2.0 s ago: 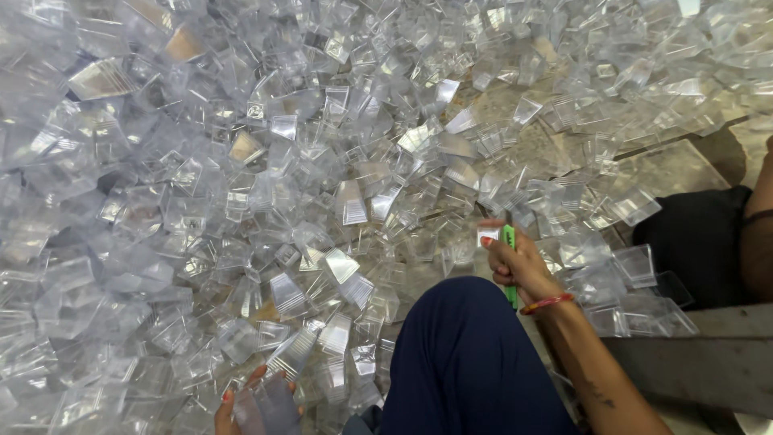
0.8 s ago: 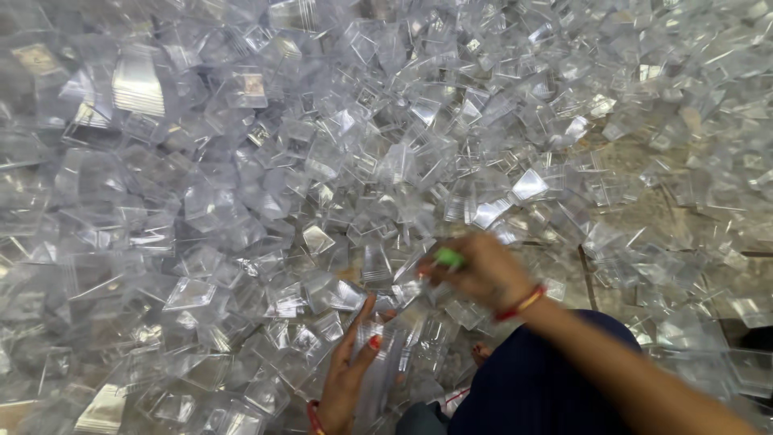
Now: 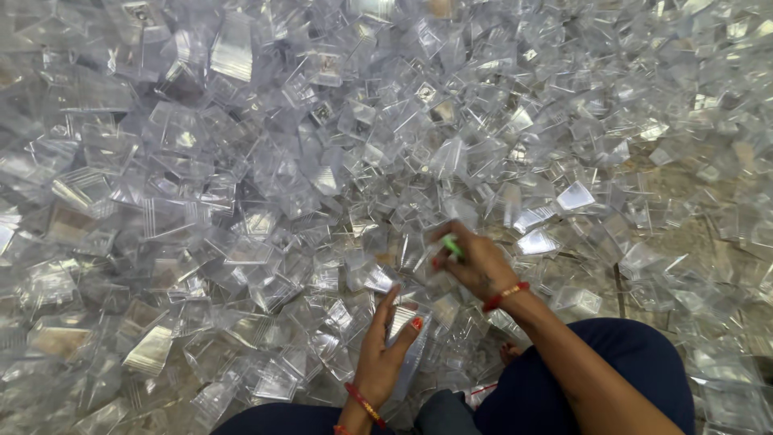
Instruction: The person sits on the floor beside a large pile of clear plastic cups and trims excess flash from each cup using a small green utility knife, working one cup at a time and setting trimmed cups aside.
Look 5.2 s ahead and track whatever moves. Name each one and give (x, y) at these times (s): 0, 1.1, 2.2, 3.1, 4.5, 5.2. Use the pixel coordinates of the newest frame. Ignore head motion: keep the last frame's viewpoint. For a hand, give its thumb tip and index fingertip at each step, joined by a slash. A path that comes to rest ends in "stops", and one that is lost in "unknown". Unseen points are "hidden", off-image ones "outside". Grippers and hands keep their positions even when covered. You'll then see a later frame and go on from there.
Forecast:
small green utility knife: (453, 247) (391, 286) (337, 258) (389, 263) (397, 274) (393, 237)
stack of nested clear plastic cups: (405, 344) (380, 343) (335, 338) (389, 345) (384, 343) (371, 341)
clear plastic cup: (440, 242) (376, 302) hidden hidden hidden hidden
clear plastic cup: hidden hidden (340, 271) (396, 284) hidden hidden
left hand: (416, 323)/(397, 287) (384, 323)/(351, 288) (333, 321)/(303, 303) (401, 343)/(381, 284) (398, 331)/(363, 287) (388, 342)/(339, 298)
right hand: (441, 263)/(438, 242) (375, 300)/(373, 300) (325, 286)/(329, 257) (402, 316)/(396, 286) (386, 291)/(381, 282) (373, 246)/(367, 239)

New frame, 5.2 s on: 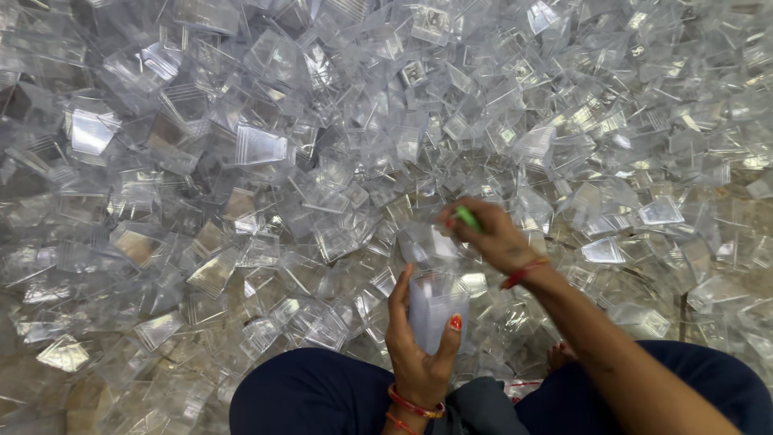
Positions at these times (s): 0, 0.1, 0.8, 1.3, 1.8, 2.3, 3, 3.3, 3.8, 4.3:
small green utility knife: (466, 217) (508, 223) (636, 271) (738, 409) (680, 376) (625, 267) (586, 259) (523, 301) (516, 320) (508, 339)
stack of nested clear plastic cups: (435, 314) (440, 313) (460, 340) (430, 345) (430, 344) (436, 347) (504, 371) (497, 378) (483, 379) (481, 385)
clear plastic cup: (440, 230) (470, 228) (599, 276) (730, 415) hidden hidden hidden hidden hidden hidden
left hand: (454, 319)/(408, 266) (459, 318)/(413, 265) (471, 335)/(446, 290) (429, 326)/(401, 289) (430, 328)/(400, 291) (438, 327)/(407, 290) (497, 353)/(471, 296) (487, 347)/(463, 293) (472, 353)/(448, 297) (471, 356)/(447, 302)
right hand: (445, 223)/(437, 215) (476, 236)/(468, 232) (608, 264)/(590, 263) (737, 364)/(733, 360) (667, 338)/(650, 364) (603, 274)/(606, 266) (556, 270)/(542, 264) (523, 290)/(492, 296) (506, 324)/(488, 337) (489, 345)/(511, 355)

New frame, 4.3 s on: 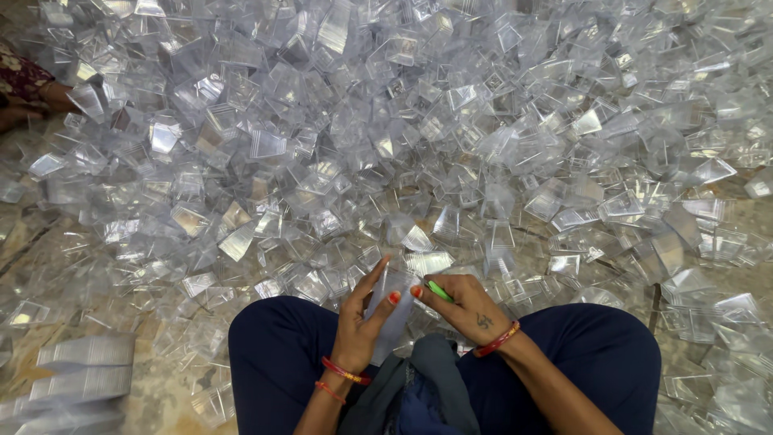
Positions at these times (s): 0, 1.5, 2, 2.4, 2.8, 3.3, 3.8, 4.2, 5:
small green utility knife: (437, 290) (469, 260) (439, 274) (435, 280) (433, 284) (430, 282) (430, 257) (479, 175) (478, 177)
stack of nested clear plastic cups: (391, 309) outside outside outside outside outside hidden hidden hidden
left hand: (397, 296)/(386, 255) outside/(80, 421) outside/(239, 334) outside/(115, 383) outside/(169, 369) (315, 431)/(280, 335) (399, 364)/(379, 289) (427, 284)/(421, 227) (395, 211)/(392, 183)
right hand: (416, 290)/(442, 306) (451, 256)/(447, 235) (445, 287)/(437, 261) (443, 293)/(434, 260) (440, 295)/(429, 262) (435, 294)/(426, 259) (440, 266)/(430, 242) (479, 181)/(477, 166) (474, 180)/(472, 166)

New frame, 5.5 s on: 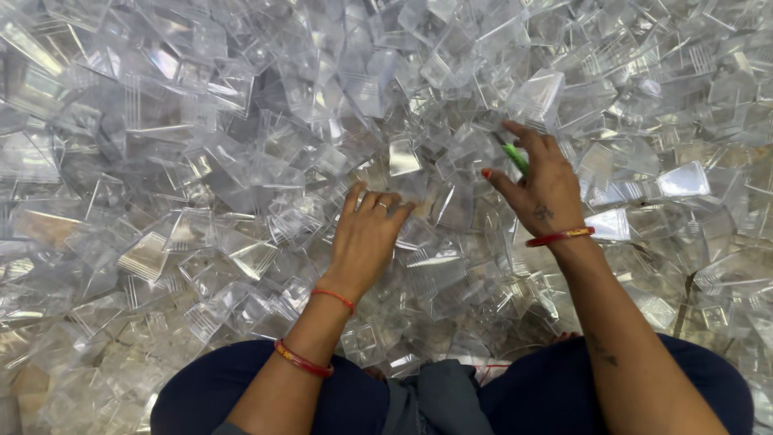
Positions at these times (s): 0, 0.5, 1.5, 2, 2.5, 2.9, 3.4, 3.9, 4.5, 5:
small green utility knife: (515, 155) (466, 173) (466, 210) (479, 188) (300, 206) (379, 217) (431, 272) (402, 309) (402, 305) (405, 297)
clear plastic cup: hidden (427, 195) (419, 195) (401, 211) (318, 299) (330, 286) (365, 297) (359, 303) (358, 297) (361, 296)
left hand: (388, 225)/(409, 202) (416, 198)/(419, 170) (408, 210)/(409, 147) (381, 177)/(417, 177) (311, 283)/(321, 265) (351, 281)/(333, 238) (340, 270)/(372, 262) (328, 272)/(358, 278) (324, 271)/(357, 267) (344, 281)/(364, 264)
right hand: (485, 177)/(506, 126) (456, 183)/(447, 180) (432, 230)/(472, 233) (466, 191)/(475, 220) (309, 217)/(275, 187) (365, 235)/(375, 215) (418, 280)/(401, 280) (369, 331)/(410, 324) (373, 314)/(402, 320) (371, 310)/(411, 313)

